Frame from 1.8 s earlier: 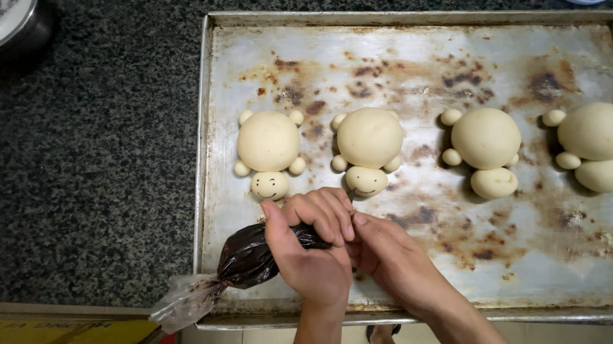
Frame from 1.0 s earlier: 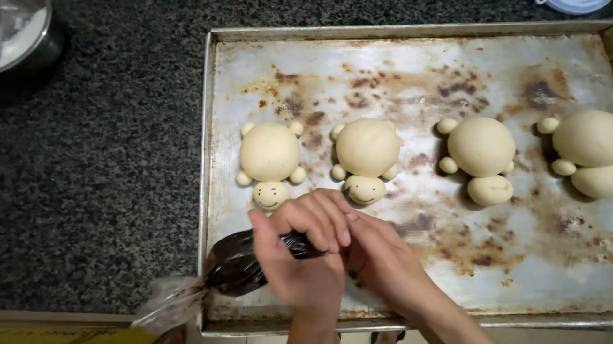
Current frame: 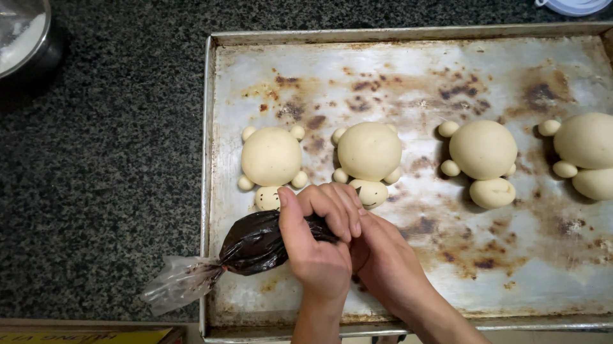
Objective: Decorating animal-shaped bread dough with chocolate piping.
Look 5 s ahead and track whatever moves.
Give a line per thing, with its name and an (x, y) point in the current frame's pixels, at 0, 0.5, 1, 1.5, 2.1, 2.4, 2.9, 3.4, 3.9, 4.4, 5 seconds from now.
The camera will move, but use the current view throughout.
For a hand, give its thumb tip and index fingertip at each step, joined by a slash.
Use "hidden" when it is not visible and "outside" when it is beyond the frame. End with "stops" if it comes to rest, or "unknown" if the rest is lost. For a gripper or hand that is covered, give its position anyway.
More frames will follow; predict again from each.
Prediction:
chocolate piping bag: (261, 241) (259, 240) (263, 250) (269, 244) (271, 244) (269, 246) (248, 296) (359, 336) (416, 304) (434, 295) (439, 291)
left hand: (280, 194)/(333, 233) (280, 193)/(330, 231) (289, 204)/(344, 242) (302, 193)/(350, 234) (305, 193)/(353, 234) (302, 194)/(352, 235) (273, 257)/(355, 298) (396, 286)/(474, 328) (475, 259)/(537, 271) (490, 246)/(537, 258) (495, 239)/(538, 256)
right hand: (360, 214)/(348, 234) (358, 215)/(341, 229) (369, 221)/(358, 238) (365, 221)/(358, 238) (366, 223)/(355, 234) (364, 224)/(356, 237) (370, 249)/(343, 246) (469, 264)/(414, 259) (470, 225)/(427, 219) (472, 219)/(465, 242) (476, 222)/(478, 244)

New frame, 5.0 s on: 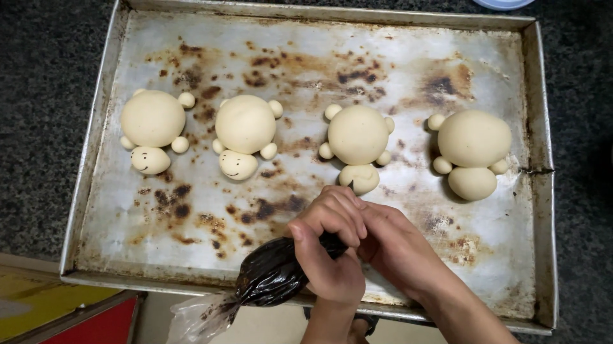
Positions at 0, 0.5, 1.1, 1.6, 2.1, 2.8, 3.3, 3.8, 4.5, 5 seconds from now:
left hand: (293, 227)/(349, 248) (294, 231)/(352, 250) (309, 232)/(364, 251) (308, 228)/(362, 251) (306, 235)/(360, 258) (293, 226)/(349, 257) (297, 219)/(352, 249) (294, 222)/(347, 250) (286, 223)/(341, 247) (271, 229)/(331, 248)
right hand: (359, 212)/(353, 234) (361, 214)/(346, 231) (370, 219)/(365, 241) (369, 219)/(363, 240) (370, 223)/(364, 244) (368, 215)/(352, 240) (370, 211)/(358, 241) (366, 211)/(356, 240) (363, 213)/(351, 241) (357, 215)/(343, 239)

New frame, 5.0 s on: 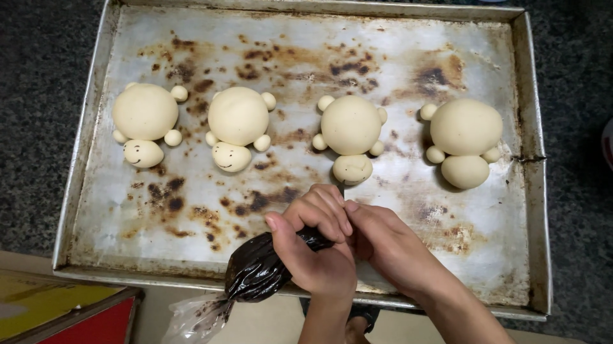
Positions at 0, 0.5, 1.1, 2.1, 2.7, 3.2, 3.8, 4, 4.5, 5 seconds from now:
chocolate piping bag: (261, 266) (249, 267) (248, 246) (247, 241) (243, 249) (251, 206) (255, 193) (256, 189) (252, 190) (233, 219)
left hand: (268, 222)/(329, 240) (257, 227)/(322, 246) (263, 201)/(322, 230) (269, 191)/(324, 226) (263, 202)/(325, 237) (303, 160)/(343, 210) (312, 152)/(342, 209) (312, 149)/(342, 205) (309, 148)/(343, 205) (280, 170)/(331, 228)
right hand: (355, 209)/(342, 233) (355, 209)/(340, 234) (350, 201)/(329, 223) (351, 202)/(332, 228) (353, 207)/(334, 226) (351, 213)/(333, 227) (347, 213)/(325, 225) (348, 210)/(324, 225) (344, 209)/(322, 225) (349, 209)/(322, 217)

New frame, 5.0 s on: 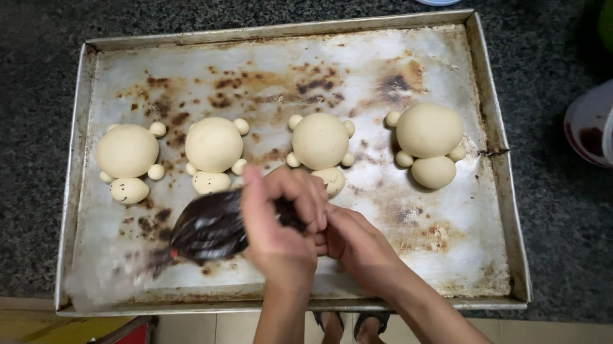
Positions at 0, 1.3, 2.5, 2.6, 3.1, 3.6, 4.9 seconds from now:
chocolate piping bag: (216, 226) (365, 266) (368, 259) (364, 260) (365, 248) (365, 248) (352, 244)
left hand: (244, 172)/(298, 219) (392, 215)/(451, 229) (390, 208)/(447, 224) (391, 210)/(451, 225) (402, 198)/(456, 221) (407, 196)/(456, 221) (386, 196)/(439, 228)
right hand: (332, 208)/(308, 219) (430, 199)/(404, 208) (429, 197)/(423, 223) (427, 196)/(419, 223) (439, 200)/(416, 214) (438, 202)/(413, 212) (435, 213)/(422, 230)

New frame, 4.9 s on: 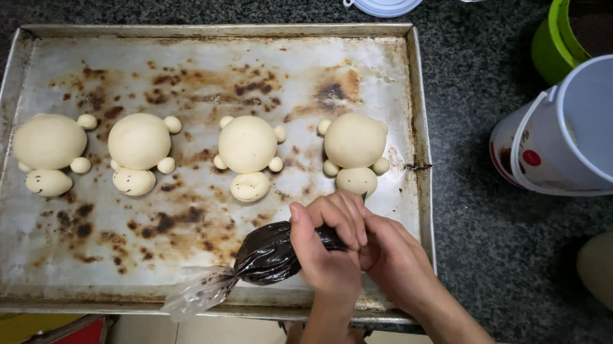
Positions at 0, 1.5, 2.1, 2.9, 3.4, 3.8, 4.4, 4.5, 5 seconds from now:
chocolate piping bag: (271, 252) (265, 259) (262, 265) (254, 258) (258, 252) (257, 250) (254, 258) (259, 256) (269, 244)
left hand: (293, 208)/(343, 243) (283, 211)/(333, 243) (274, 218)/(329, 242) (263, 214)/(322, 239) (268, 205)/(325, 233) (270, 203)/(324, 230) (265, 216)/(325, 243) (279, 215)/(338, 245) (298, 197)/(350, 234)
right hand: (370, 220)/(355, 237) (361, 216)/(346, 241) (355, 216)/(343, 241) (356, 211)/(335, 229) (358, 212)/(340, 227) (354, 208)/(341, 234) (366, 217)/(347, 212) (365, 210)/(337, 215) (369, 213)/(349, 220)

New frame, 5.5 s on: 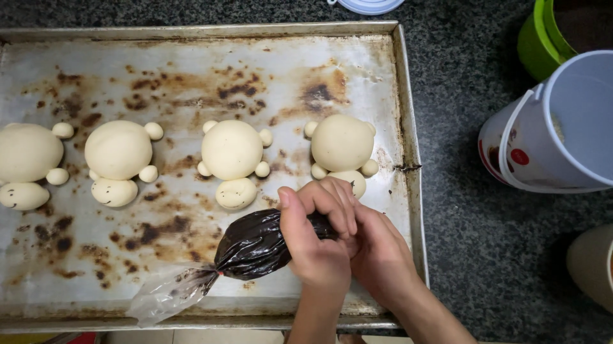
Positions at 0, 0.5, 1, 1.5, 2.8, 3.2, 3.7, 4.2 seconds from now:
chocolate piping bag: (257, 244) (237, 260) outside outside outside (121, 150) outside outside
left hand: (282, 194)/(337, 230) (261, 213)/(326, 243) outside unknown
right hand: (357, 205)/(342, 228) (355, 214)/(335, 224) (282, 273)/(279, 279) unknown

